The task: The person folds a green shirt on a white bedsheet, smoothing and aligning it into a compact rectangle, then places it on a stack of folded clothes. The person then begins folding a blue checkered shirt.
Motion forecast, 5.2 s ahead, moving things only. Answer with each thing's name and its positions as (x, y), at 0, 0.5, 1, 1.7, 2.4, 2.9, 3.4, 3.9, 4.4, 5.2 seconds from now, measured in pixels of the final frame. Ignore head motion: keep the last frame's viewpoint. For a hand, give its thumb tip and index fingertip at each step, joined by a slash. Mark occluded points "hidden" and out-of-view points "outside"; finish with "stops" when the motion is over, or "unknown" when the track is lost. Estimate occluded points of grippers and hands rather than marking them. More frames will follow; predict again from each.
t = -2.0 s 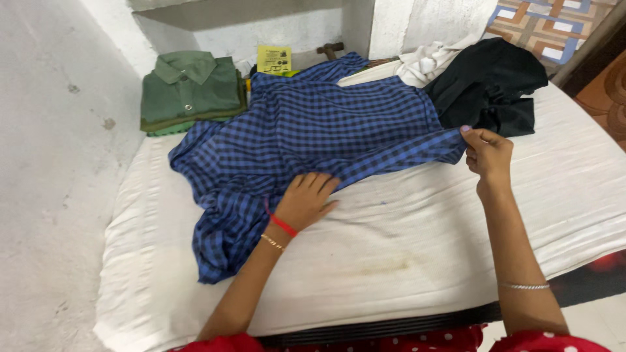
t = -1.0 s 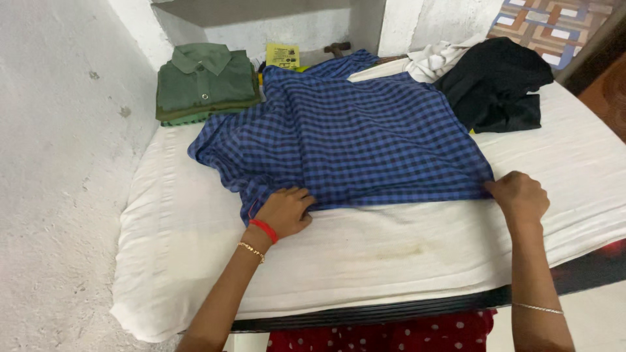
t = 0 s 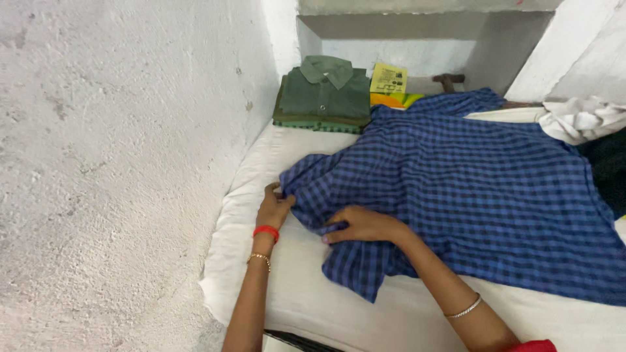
blue checkered shirt: (450, 191) (457, 188) (463, 188) (447, 191) (437, 193) (434, 186) (432, 180) (429, 180) (423, 186) (411, 189)
left hand: (291, 196)/(273, 182) (350, 136)/(352, 133) (382, 128)/(372, 120) (325, 158)/(316, 152) (289, 164)/(286, 139) (445, 240)/(437, 209) (458, 233)/(457, 207) (459, 228)/(459, 205) (520, 189)/(515, 161) (507, 172)/(507, 172)
right hand: (331, 235)/(326, 224) (402, 152)/(398, 150) (414, 159)/(411, 155) (357, 183)/(358, 168) (319, 223)/(320, 198) (501, 234)/(516, 213) (491, 221)/(504, 204) (559, 199)/(576, 185) (577, 154)/(588, 157) (588, 168)/(584, 155)

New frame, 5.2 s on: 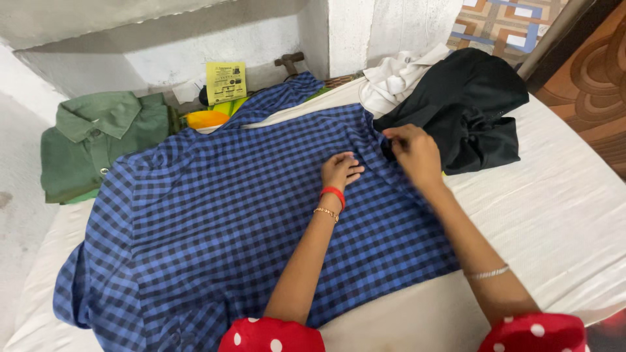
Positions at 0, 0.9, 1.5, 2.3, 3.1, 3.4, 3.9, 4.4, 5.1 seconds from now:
blue checkered shirt: (259, 220) (264, 223) (262, 226) (255, 217) (255, 217) (261, 219) (251, 227) (249, 243) (255, 212)
left hand: (350, 157)/(351, 155) (370, 161)/(372, 147) (335, 158)/(327, 140) (318, 152)/(307, 132) (315, 153)/(304, 132) (328, 203)/(319, 180) (340, 305)/(335, 274) (344, 318)/(342, 303) (272, 262)/(269, 253)
right hand: (394, 148)/(387, 135) (405, 141)/(411, 135) (330, 151)/(330, 137) (361, 114)/(368, 113) (346, 140)/(359, 115) (335, 207)/(337, 178) (382, 246)/(388, 217) (387, 287)/(373, 269) (439, 201)/(434, 195)

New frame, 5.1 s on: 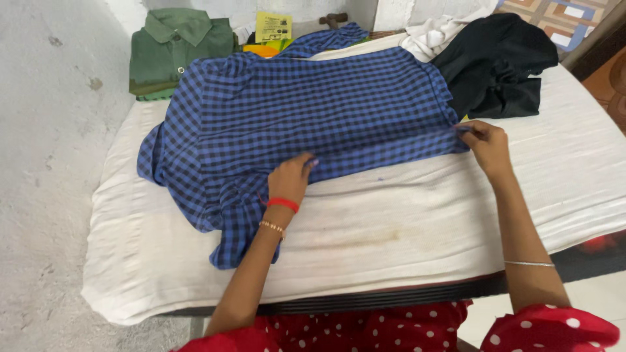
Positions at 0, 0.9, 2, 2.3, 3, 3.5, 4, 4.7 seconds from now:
blue checkered shirt: (303, 122) (301, 109) (303, 119) (304, 125) (283, 127) (300, 123) (302, 124) (297, 121)
left hand: (315, 160)/(312, 156) (315, 136)/(310, 121) (296, 132)/(298, 120) (226, 152)/(237, 151) (198, 164)/(196, 158) (191, 154)/(185, 155) (187, 189)/(161, 157) (183, 183)/(167, 157)
right hand: (461, 134)/(457, 129) (438, 114)/(449, 112) (330, 184)/(321, 154) (262, 188)/(272, 153) (258, 72)/(269, 47) (248, 176)/(244, 145) stops

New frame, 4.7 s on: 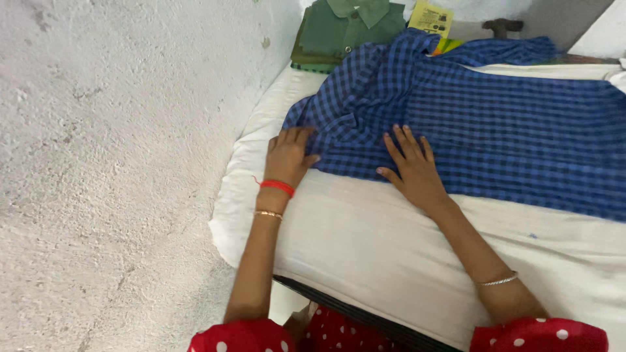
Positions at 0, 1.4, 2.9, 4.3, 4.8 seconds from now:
blue checkered shirt: (455, 132) (455, 139) (458, 137) (469, 134) (458, 142)
left hand: (315, 156)/(312, 127) (397, 151)/(388, 144) (420, 172)/(413, 174) (408, 142)/(404, 117) (331, 141)/(323, 143)
right hand: (378, 170)/(387, 135) (582, 105)/(554, 103) (571, 148)/(563, 142) (444, 133)/(457, 111) (389, 118)/(392, 116)

